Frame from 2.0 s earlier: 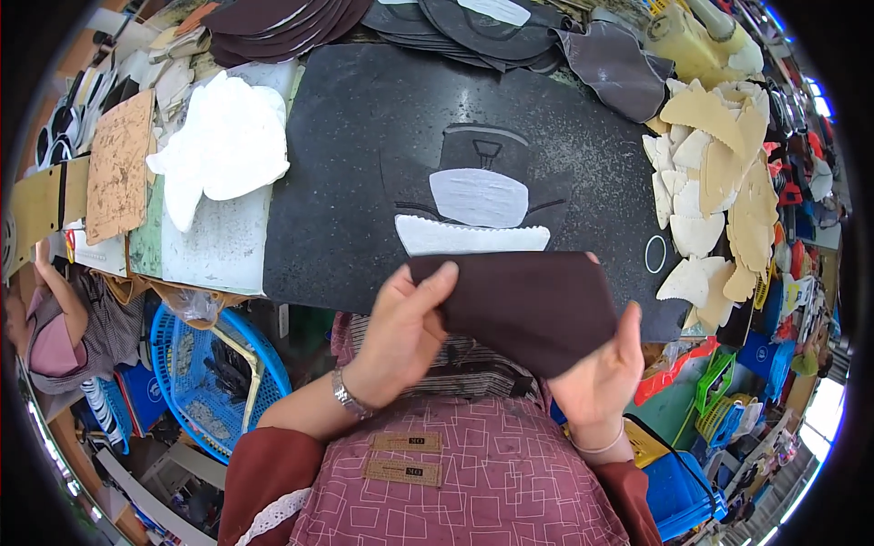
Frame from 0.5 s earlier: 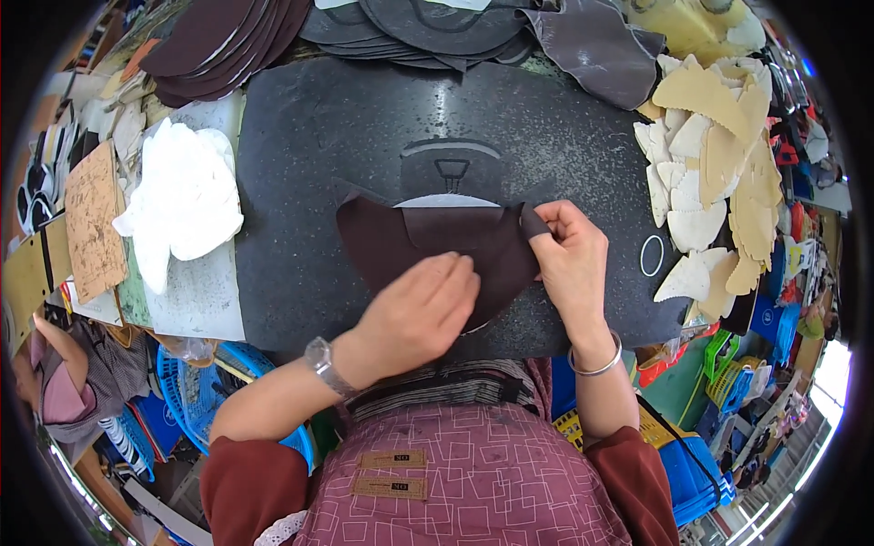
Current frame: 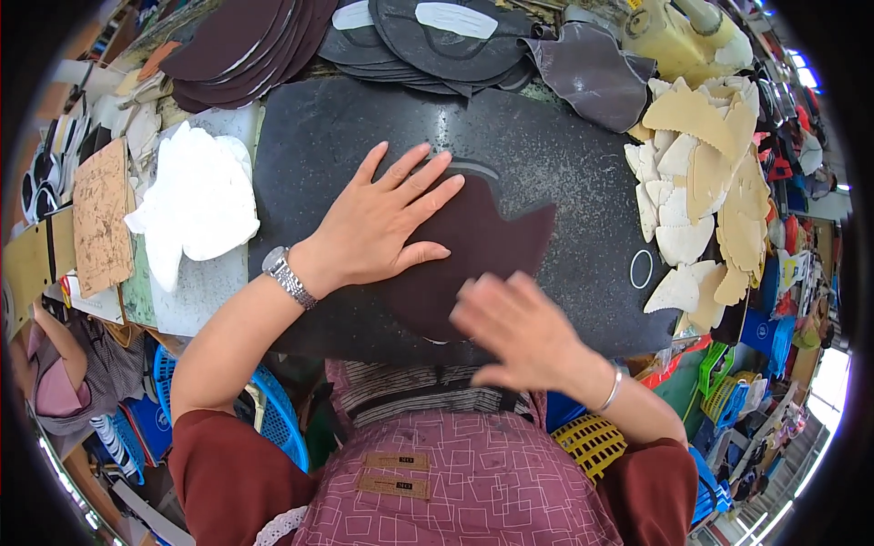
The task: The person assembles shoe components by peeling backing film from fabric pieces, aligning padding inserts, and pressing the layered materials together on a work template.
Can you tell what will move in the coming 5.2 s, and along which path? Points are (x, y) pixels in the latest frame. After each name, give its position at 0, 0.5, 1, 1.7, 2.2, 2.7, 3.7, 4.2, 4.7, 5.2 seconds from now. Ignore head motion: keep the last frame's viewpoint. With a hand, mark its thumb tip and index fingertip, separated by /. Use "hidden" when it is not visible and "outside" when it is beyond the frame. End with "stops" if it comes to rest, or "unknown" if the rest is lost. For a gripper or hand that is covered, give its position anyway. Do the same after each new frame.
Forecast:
black shoe upper with white patch: (455, 30) (444, 25) (448, 228) (465, 230) stops
white serrated padding insert: hidden hidden hidden hidden (193, 185) hidden (490, 393) (493, 349) (514, 340) (489, 366)
left hand: (437, 258)/(452, 179) (366, 252)/(371, 217) (200, 213)/(200, 205) unknown
right hand: (479, 376)/(460, 311) (431, 74)/(433, 60) (444, 331)/(442, 308) (236, 236)/(223, 206) (207, 182)/(205, 148) (205, 213)/(184, 195) (491, 356)/(495, 354) (488, 365)/(503, 354) (511, 341)/(510, 328) (540, 321)/(532, 297)

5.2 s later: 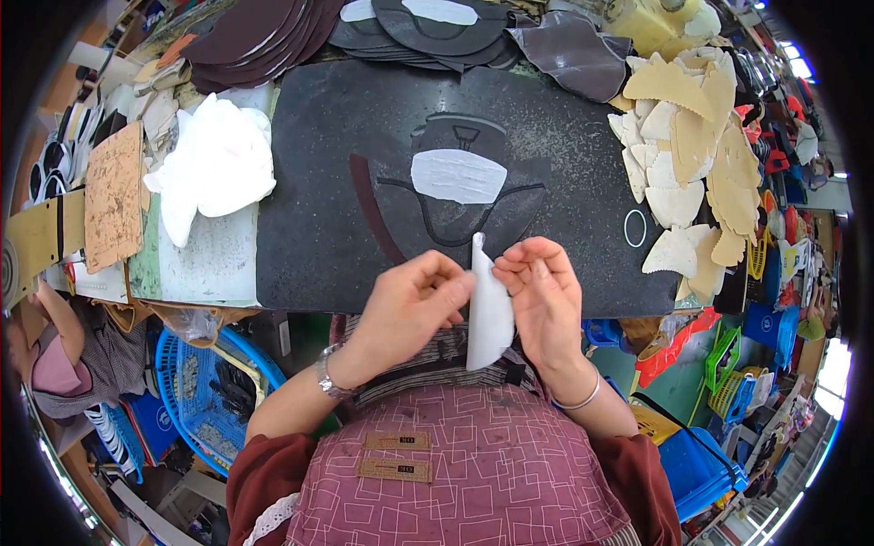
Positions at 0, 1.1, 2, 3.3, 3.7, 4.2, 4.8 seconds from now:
white serrated padding insert: (488, 308) (487, 244) (420, 197) (455, 234) (465, 239) stops
maroon film-backed fabric piece: (574, 55) (574, 55) (574, 55) (574, 55) (570, 53) (593, 215) (622, 342)
left hand: (468, 282)/(462, 288) (461, 294)/(470, 286) (389, 221)/(387, 192) (457, 327)/(472, 242) (477, 256)/(451, 160) (576, 268)/(601, 242) (599, 180)/(593, 148)
right hand: (535, 263)/(525, 242) (494, 298)/(499, 284) (535, 364)/(531, 314) (525, 204)/(548, 204) (603, 79)/(598, 82) (612, 265)/(581, 285) (649, 349)/(631, 329)

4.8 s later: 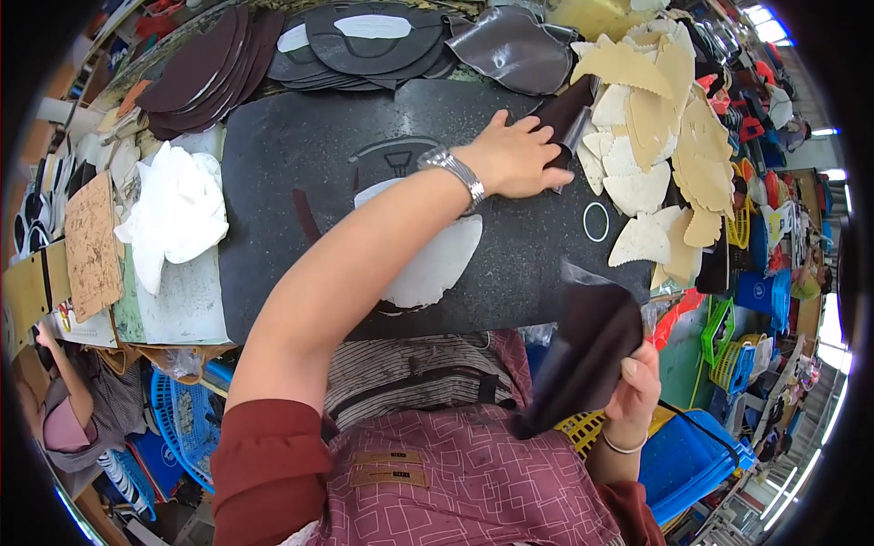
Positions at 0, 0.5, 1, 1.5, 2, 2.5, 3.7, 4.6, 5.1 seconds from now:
maroon film-backed fabric piece: (584, 348) (489, 273) (541, 282) (542, 298) (557, 304) (672, 168) stops
maroon fabric piece: (567, 116) (556, 137) (556, 137) (556, 137) (556, 137) (556, 137) (498, 249) (455, 267) (456, 269)
left hand: (556, 178)/(549, 145) (460, 323)/(476, 298) (532, 367)/(555, 345) (517, 316)/(531, 281) (525, 314)/(536, 284) (546, 249)/(544, 224) (466, 202)/(462, 183) (411, 283)/(418, 262) (398, 293)/(407, 264)
right hand: (620, 350)/(598, 331) (495, 293)/(488, 312) (566, 333)/(555, 336) (540, 342)/(533, 353) (563, 341)/(554, 347) (713, 145)/(696, 149) (522, 316)/(507, 320) (429, 275)/(423, 287) (414, 275)/(410, 281)

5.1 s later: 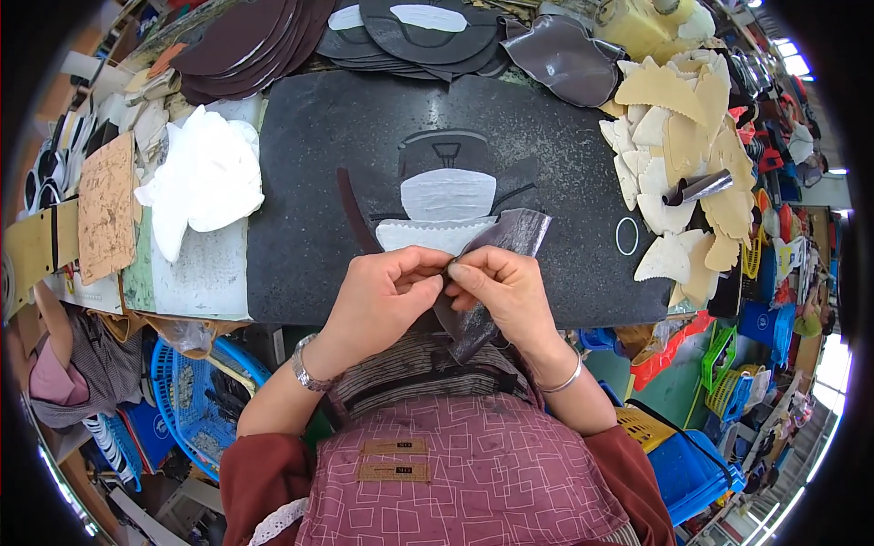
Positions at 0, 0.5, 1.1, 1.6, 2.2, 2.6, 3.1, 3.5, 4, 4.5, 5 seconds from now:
maroon fabric piece: (494, 266) (492, 268) (493, 256) (506, 193) (523, 230) (580, 295) (484, 305) (471, 343) (439, 242) (441, 228) (444, 213)
clear backing film: hidden hidden (468, 289) (536, 294) (587, 297) hidden hidden hidden hidden hidden hidden
left hand: (436, 285)/(447, 257) (442, 286)/(446, 268) (456, 274)/(458, 249) (498, 236)/(516, 204) (490, 134)/(485, 149) (556, 368)/(572, 336) (377, 311)/(480, 330) (356, 348)/(353, 328) (350, 215)/(350, 220) (355, 197)/(347, 196) (495, 282)/(507, 207)
right hand: (453, 269)/(446, 274) (451, 269)/(445, 277) (482, 297)/(480, 293) (537, 190)/(537, 176) (633, 312)/(620, 308) (619, 372)/(567, 324) (619, 311)/(528, 280) (561, 362)/(567, 345) (534, 228)/(530, 227) (524, 197)/(518, 209) (519, 193)/(532, 197)

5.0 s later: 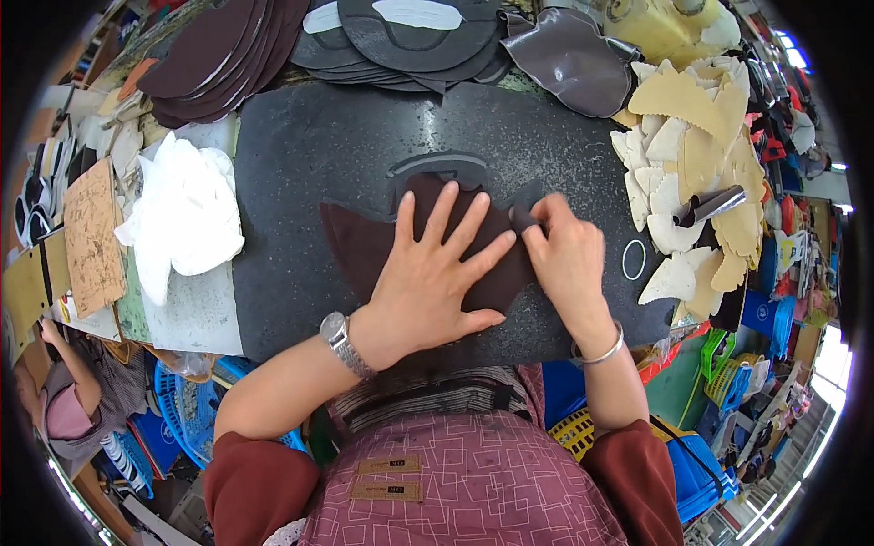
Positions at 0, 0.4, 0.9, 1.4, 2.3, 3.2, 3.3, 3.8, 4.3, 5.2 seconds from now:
maroon fabric piece: (437, 259) (355, 278) stops
black shoe upper with white patch: (417, 22) (417, 22) (415, 24) (438, 214) stops
white serrated padding insert: hidden hidden hidden (187, 209) (437, 301) (447, 284) (458, 306) stops
maroon fabric piece: (571, 61) (571, 61) (571, 61) (571, 61) (571, 61) (572, 60) (578, 57) (575, 249) (629, 391) (590, 296)
left hand: (493, 316)/(507, 237) (429, 251)/(430, 168) (196, 230)/(193, 213) (183, 233)/(178, 232) (380, 252)/(348, 175) (470, 375)/(482, 293) (473, 353)/(487, 274) (584, 313)/(613, 285) (589, 423)/(605, 379) (536, 334)/(543, 294)
right hand: (520, 217)/(534, 221) (518, 224)/(530, 168) (447, 35)/(447, 35) (346, 325)/(318, 289) (506, 257)/(502, 250) (585, 117)/(584, 103) (598, 111)/(598, 108) (616, 311)/(592, 322) (615, 392)/(612, 398) (568, 351)/(564, 317)

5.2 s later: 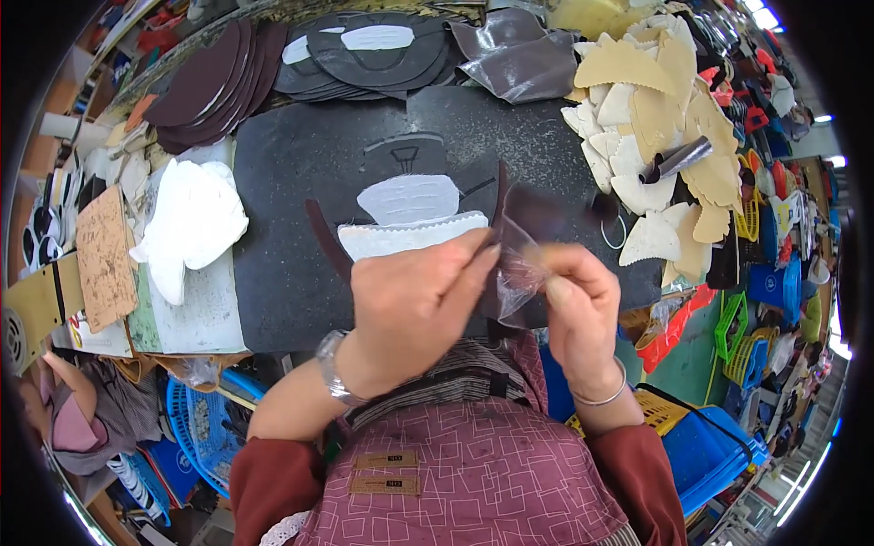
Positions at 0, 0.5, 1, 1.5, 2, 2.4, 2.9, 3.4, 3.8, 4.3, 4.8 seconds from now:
maroon fabric piece: (535, 225) (552, 194) (522, 240) (567, 271) (552, 316) (472, 292) (433, 318) (407, 248) (406, 239) (400, 234) (401, 230)
clear backing film: (518, 273) (563, 284) (590, 290) (564, 345) hidden hidden hidden hidden hidden hidden hidden
left hand: (496, 274)/(496, 236) (506, 225)/(513, 203) (496, 170)/(494, 186) (579, 213)/(559, 215) (479, 453)/(478, 390) (380, 274)/(413, 262) (367, 319)/(339, 269) (326, 218)/(296, 183) (322, 202)/(293, 172) (320, 197)/(293, 165) (325, 191)/(301, 158)
right hand: (532, 290)/(524, 260) (561, 192)/(564, 187) (633, 301)/(620, 299) (580, 352)/(581, 348) (634, 296)/(559, 271) (577, 278)/(511, 254) (514, 291)/(522, 291) (500, 213)/(499, 211) (490, 196)/(493, 201) (489, 195)/(498, 199) (484, 188)/(492, 192)

